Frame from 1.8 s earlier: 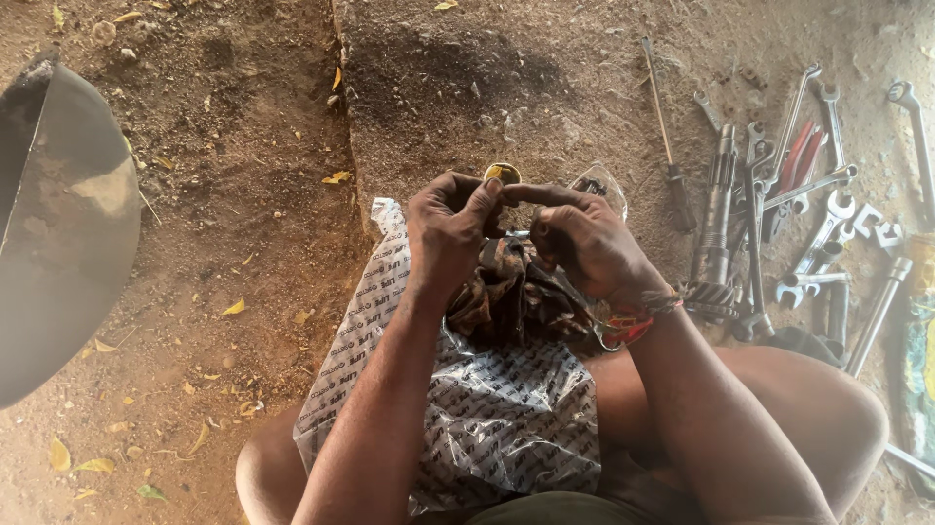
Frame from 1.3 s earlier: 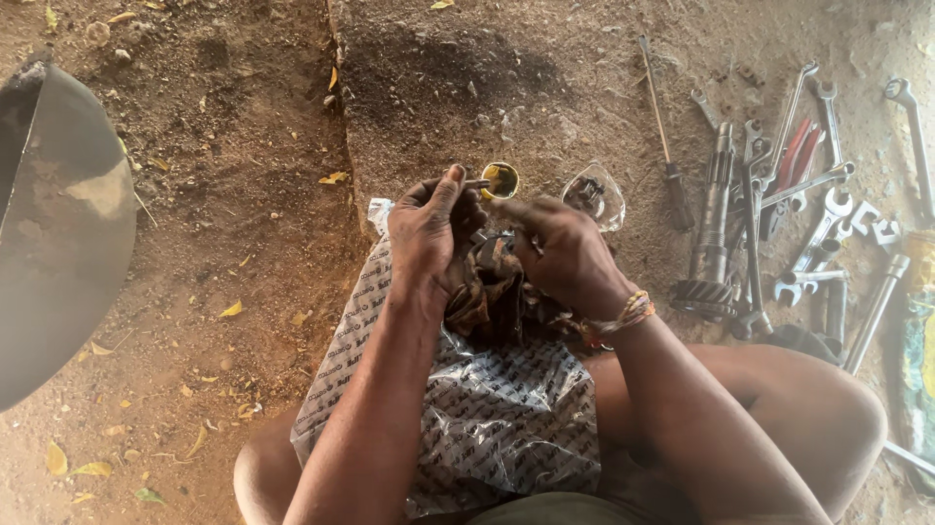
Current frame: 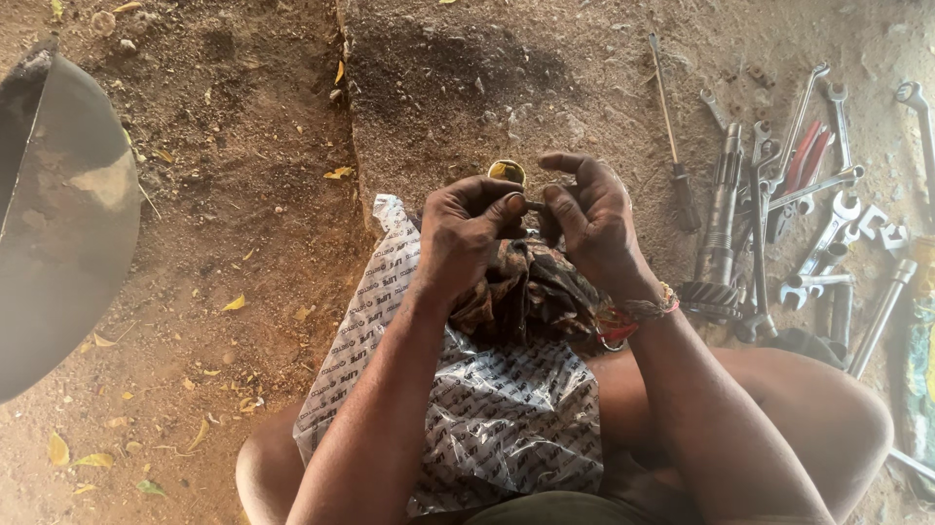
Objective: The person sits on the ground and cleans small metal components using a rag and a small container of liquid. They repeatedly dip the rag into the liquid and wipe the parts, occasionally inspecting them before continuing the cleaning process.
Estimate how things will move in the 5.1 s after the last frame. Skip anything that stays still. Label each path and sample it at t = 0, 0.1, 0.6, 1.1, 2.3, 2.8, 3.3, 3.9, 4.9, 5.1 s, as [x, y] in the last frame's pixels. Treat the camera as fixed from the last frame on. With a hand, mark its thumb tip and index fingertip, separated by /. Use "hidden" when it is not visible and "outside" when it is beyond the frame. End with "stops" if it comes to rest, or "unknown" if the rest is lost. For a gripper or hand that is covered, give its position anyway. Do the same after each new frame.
small metal bolt: [530, 206] [532, 206] [526, 201] [522, 209] [529, 199] [541, 212] [536, 222] [544, 220] [527, 194] [529, 197]
left hand: [516, 202]/[519, 193] [516, 200]/[520, 193] [513, 194]/[518, 190] [512, 192]/[511, 225] [515, 195]/[519, 197] [535, 215]/[542, 209] [527, 202]/[524, 248] [538, 212]/[548, 234] [504, 193]/[528, 213] [515, 194]/[537, 209]
right hand: [551, 188]/[544, 163] [557, 181]/[545, 161] [548, 190]/[548, 156] [544, 196]/[547, 157] [552, 192]/[554, 155] [561, 194]/[552, 176] [562, 192]/[554, 170] [579, 184]/[559, 166] [575, 189]/[600, 121] [549, 206]/[581, 125]

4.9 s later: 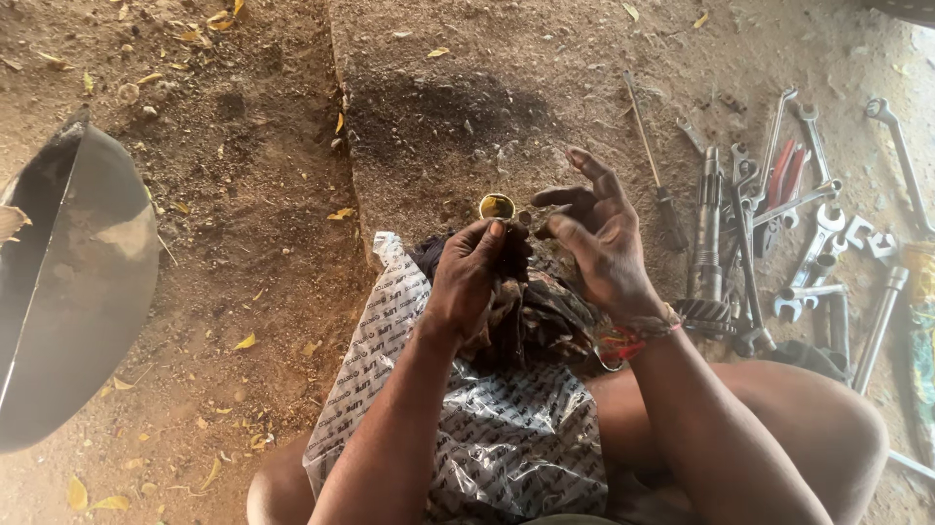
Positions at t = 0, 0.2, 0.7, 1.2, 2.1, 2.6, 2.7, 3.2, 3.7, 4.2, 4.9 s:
small metal bolt: [514, 225] [517, 227] [495, 220] [496, 224] [510, 231] [508, 227] [508, 225] [507, 229] [507, 230] [497, 230] [461, 201]
left hand: [492, 226]/[517, 242] [503, 226]/[525, 238] [495, 223]/[509, 229] [493, 227]/[506, 230] [496, 223]/[503, 214] [499, 228]/[501, 213] [491, 228]/[493, 236] [497, 225]/[495, 253] [498, 234]/[498, 239] [481, 221]/[487, 247] [443, 208]/[450, 218]
right hand: [556, 218]/[575, 155] [533, 235]/[557, 160] [624, 214]/[638, 158] [570, 225]/[597, 155] [539, 235]/[531, 172] [526, 217]/[523, 186] [522, 222]/[527, 179] [518, 231]/[530, 171] [516, 235]/[532, 167] [517, 238]/[531, 158] [489, 274]/[476, 212]

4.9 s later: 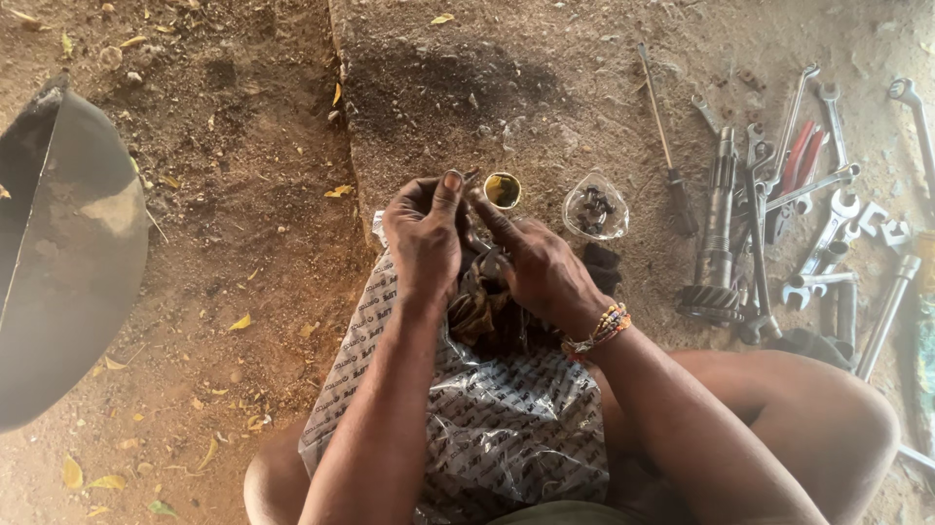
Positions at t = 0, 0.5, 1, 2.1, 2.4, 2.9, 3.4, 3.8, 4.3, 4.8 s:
small metal bolt: [469, 176] [485, 186] [493, 193] [485, 188] [489, 195] [494, 205] [491, 203] [492, 200] [498, 194] [490, 185]
left hand: [450, 183]/[457, 194] [477, 190]/[476, 209] [486, 197]/[485, 195] [472, 191]/[475, 196] [474, 197]/[477, 201] [480, 205]/[486, 209] [474, 202]/[484, 208] [475, 202]/[485, 206] [495, 205]/[489, 191] [486, 198]/[482, 185]
right hand: [496, 253]/[485, 189] [509, 236]/[496, 173] [513, 228]/[507, 170] [549, 224]/[510, 197] [528, 228]/[509, 209] [517, 224]/[506, 210] [518, 223]/[508, 206] [522, 223]/[508, 199] [516, 225]/[506, 166] [522, 219]/[510, 181]

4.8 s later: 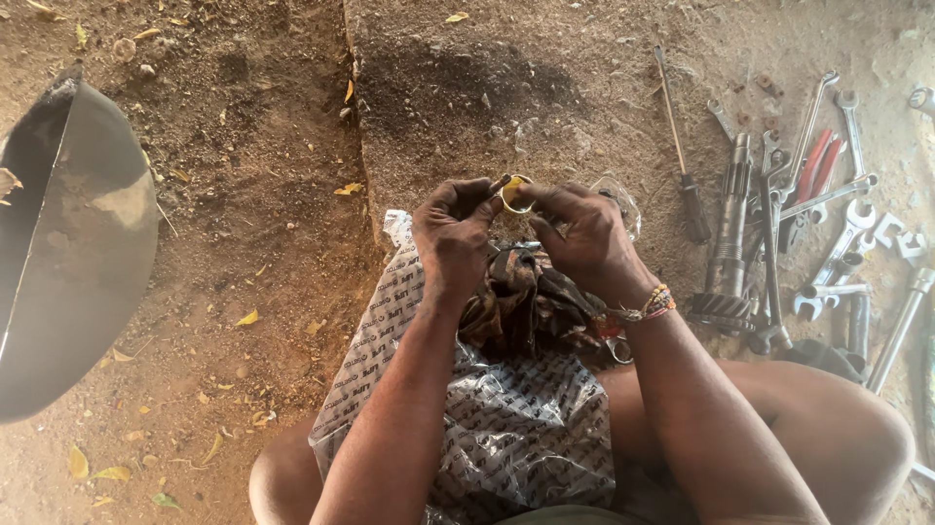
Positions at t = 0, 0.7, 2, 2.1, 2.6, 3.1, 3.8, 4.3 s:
small metal bolt: [498, 185] [503, 190] [518, 199] [518, 196] [514, 189] [497, 183] stops
left hand: [494, 198]/[491, 185] [502, 199]/[500, 188] [507, 207]/[509, 196] [508, 207]/[510, 195] [504, 202]/[504, 199] [484, 190]/[480, 181] [502, 198]/[500, 194] [499, 196]/[497, 195]
right hand: [530, 221]/[519, 182] [528, 230]/[510, 182] [546, 235]/[521, 200] [552, 232]/[523, 198] [525, 244]/[523, 172] [516, 229]/[508, 182] [543, 219]/[516, 189] [521, 233]/[516, 170]

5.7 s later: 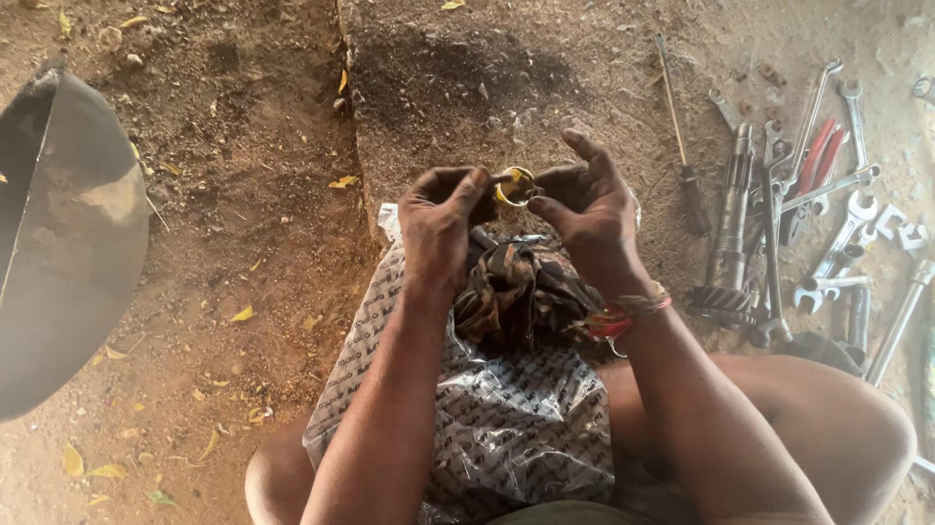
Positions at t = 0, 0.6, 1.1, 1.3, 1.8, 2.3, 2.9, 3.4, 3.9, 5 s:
small metal bolt: [500, 178] [517, 193] [525, 197] [521, 190] [525, 197] [528, 195] [525, 196] [527, 201] [533, 197] [529, 191]
left hand: [476, 178]/[472, 176] [499, 184]/[497, 183] [510, 197]/[513, 183] [502, 189]/[505, 179] [509, 193]/[513, 184] [511, 193]/[514, 185] [510, 186]/[519, 209] [517, 191]/[522, 219] [522, 198]/[523, 207] [517, 190]/[523, 200]
right hand: [536, 202]/[566, 137] [523, 206]/[544, 147] [549, 181]/[546, 159] [551, 177]/[554, 140] [548, 182]/[538, 159] [552, 177]/[543, 153] [543, 187]/[543, 151] [544, 186]/[543, 158] [551, 181]/[550, 149] [546, 186]/[552, 151]

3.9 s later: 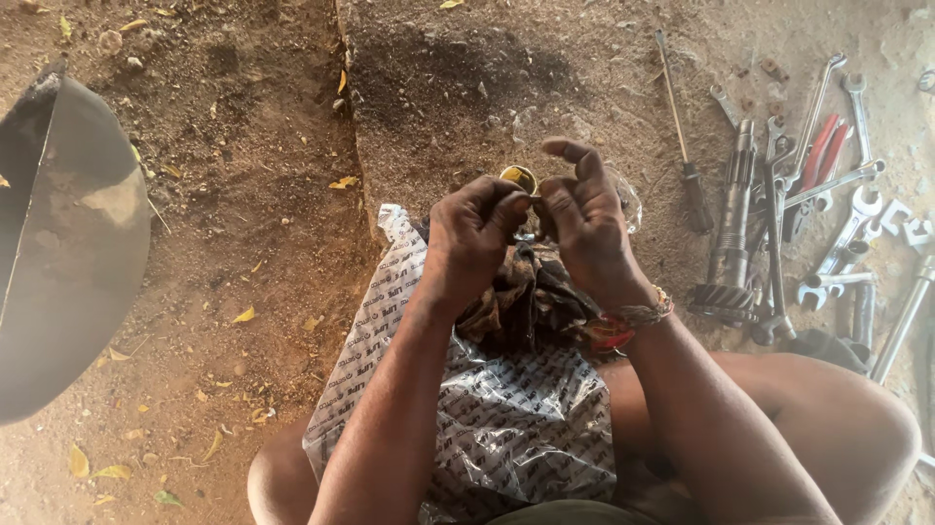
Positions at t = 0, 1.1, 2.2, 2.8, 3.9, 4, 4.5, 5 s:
small metal bolt: [532, 200] [527, 193] [520, 188] [513, 190] [522, 187] [503, 177] [501, 187] [545, 216]
left hand: [521, 200]/[522, 210] [515, 192]/[522, 202] [502, 179]/[510, 206] [499, 182]/[513, 220] [502, 180]/[507, 210] [478, 171]/[497, 198] [485, 183]/[494, 194] [534, 223]/[527, 221]
right hand: [549, 183]/[548, 151] [544, 188]/[550, 154] [536, 204]/[548, 144] [522, 197]/[560, 135] [549, 187]/[572, 125] [551, 184]/[578, 116] [517, 311]/[514, 292] [554, 293]/[538, 281]

